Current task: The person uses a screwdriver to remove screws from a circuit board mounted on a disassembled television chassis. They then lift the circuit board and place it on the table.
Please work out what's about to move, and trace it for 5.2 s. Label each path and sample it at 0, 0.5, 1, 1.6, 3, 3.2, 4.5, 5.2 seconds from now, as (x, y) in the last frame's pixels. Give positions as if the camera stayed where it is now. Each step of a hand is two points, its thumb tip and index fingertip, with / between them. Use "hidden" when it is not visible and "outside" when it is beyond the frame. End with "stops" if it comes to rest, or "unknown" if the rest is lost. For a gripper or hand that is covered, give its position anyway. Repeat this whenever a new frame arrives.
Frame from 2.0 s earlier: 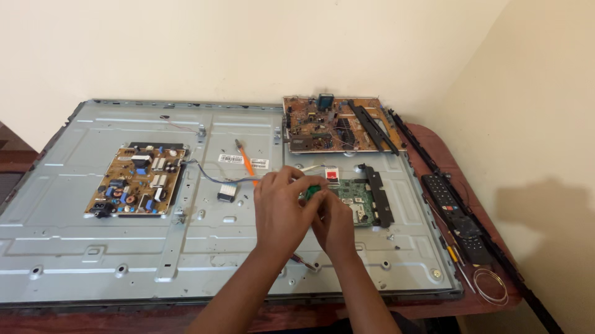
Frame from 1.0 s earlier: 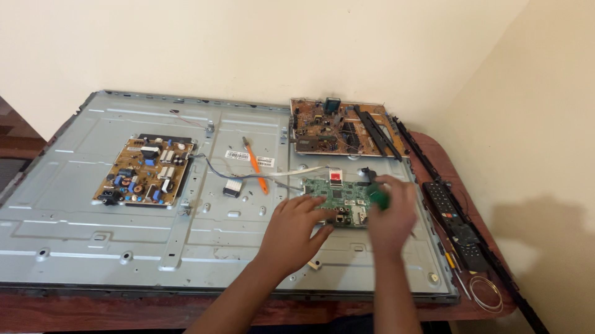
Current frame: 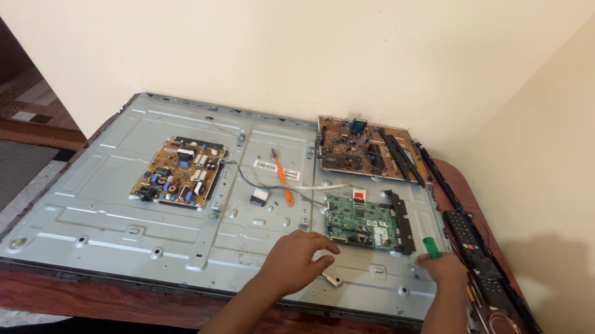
green-handled screwdriver: (432, 250) (408, 231) (397, 229) (401, 227) (411, 233) (408, 233) (402, 227) (408, 230)
left hand: (332, 260)/(335, 254) (316, 270)/(316, 246) (292, 266)/(287, 238) (292, 269)/(290, 242) stops
right hand: (417, 263)/(422, 260) (396, 245)/(400, 238) (395, 241)/(400, 231) (397, 240)/(399, 231) (399, 243)/(400, 238) stops

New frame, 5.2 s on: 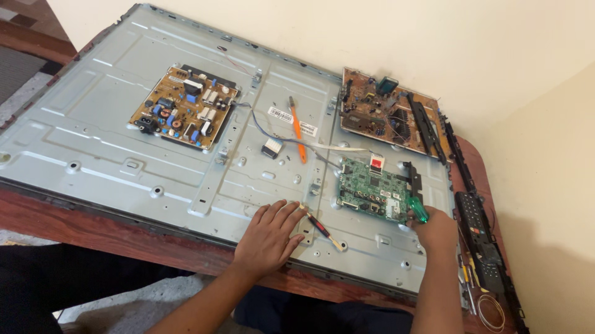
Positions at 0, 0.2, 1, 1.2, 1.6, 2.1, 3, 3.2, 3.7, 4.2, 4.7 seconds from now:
green-handled screwdriver: (419, 211) (449, 211) (461, 206) (461, 206) (459, 205) (465, 206) (459, 204) stops
right hand: (408, 224)/(413, 215) (435, 217)/(439, 207) (452, 197)/(460, 201) (451, 198)/(459, 199) (448, 198)/(459, 202) (456, 203)/(467, 198) (447, 200)/(463, 199) (450, 202)/(464, 188) (442, 196)/(456, 204) (451, 203)/(484, 187) (439, 200)/(463, 193)

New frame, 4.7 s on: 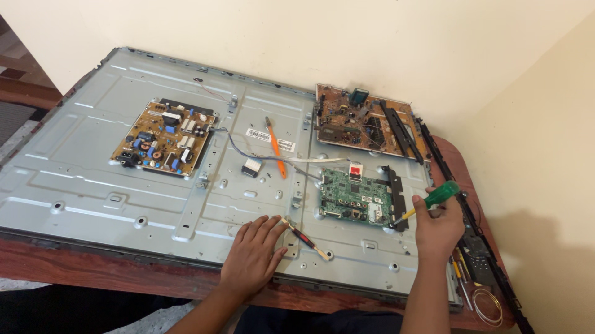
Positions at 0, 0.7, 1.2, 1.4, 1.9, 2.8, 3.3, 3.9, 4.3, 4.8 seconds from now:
green-handled screwdriver: (430, 200) (431, 206) (429, 197) (426, 197) (431, 198) (440, 200) (420, 194) (480, 223) (445, 203) (441, 202)
right hand: (413, 198)/(435, 189) (416, 198)/(431, 196) (427, 201)/(436, 184) (418, 197)/(431, 191) (427, 198)/(431, 189) (431, 201)/(439, 187) (404, 194)/(420, 198) (468, 216)/(474, 214) (438, 197)/(462, 191) (430, 196)/(447, 194)

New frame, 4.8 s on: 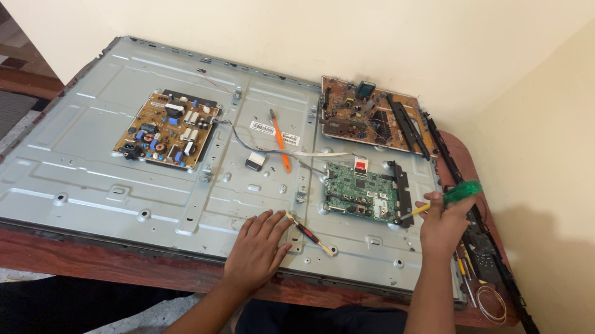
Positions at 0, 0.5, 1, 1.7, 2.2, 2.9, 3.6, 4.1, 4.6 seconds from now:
green-handled screwdriver: (447, 199) (443, 198) (441, 193) (494, 218) (426, 234) (359, 202) (374, 201) stops
left hand: (289, 244)/(289, 219) (289, 244)/(289, 219) (288, 244)/(289, 219) (286, 244)/(287, 218) (287, 246)/(287, 221) (334, 202)/(334, 191) (330, 161)/(329, 156) stops
right hand: (436, 192)/(453, 190) (429, 190)/(455, 187) (429, 191)/(441, 182) (475, 204)/(481, 207) (408, 248)/(416, 245) (347, 200)/(343, 202) (374, 181)/(359, 177) stops

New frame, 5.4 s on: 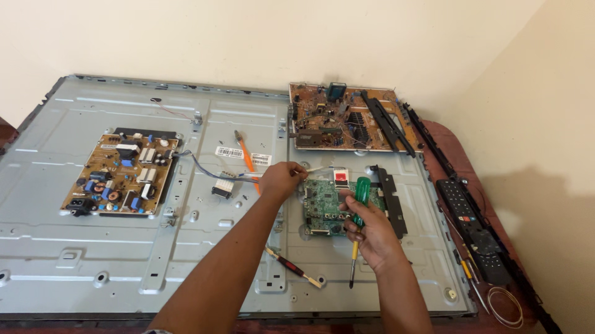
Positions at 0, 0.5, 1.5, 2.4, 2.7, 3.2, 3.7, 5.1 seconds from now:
green-handled screwdriver: (358, 221) (360, 217) (343, 154) (332, 153) (331, 151) (337, 141) stops
left hand: (306, 176)/(303, 174) (306, 174)/(304, 172) (308, 181)/(308, 176) (307, 182)/(309, 176) (305, 170)/(308, 166) (344, 143)/(336, 121) (346, 143)/(343, 124) (350, 139)/(357, 119)
right hand: (352, 199)/(343, 195) (352, 204)/(347, 191) (337, 147)/(340, 147) (328, 152)/(331, 137) (321, 153)/(339, 143) (330, 159)/(341, 142) (334, 151)/(346, 127) (334, 156)/(340, 141)

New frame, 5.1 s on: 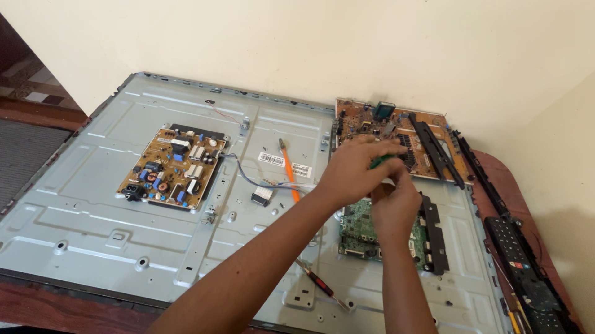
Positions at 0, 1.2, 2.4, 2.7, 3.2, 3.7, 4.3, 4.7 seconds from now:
green-handled screwdriver: (379, 162) (378, 162) (383, 160) (379, 164) (381, 171) (382, 173) (389, 177) (395, 183)
left hand: (398, 163)/(408, 144) (394, 165)/(398, 149) (393, 165)/(398, 151) (397, 168)/(398, 145) (402, 178)/(395, 161) (395, 175)/(398, 161) (404, 184)/(408, 167) (392, 186)/(406, 171)
right hand: (376, 178)/(384, 163) (378, 180)/(383, 167) (376, 175)/(378, 166) (373, 176)/(378, 171) (366, 180)/(375, 172) (373, 178)/(376, 175) (382, 182)/(386, 177) (376, 187)/(381, 187)

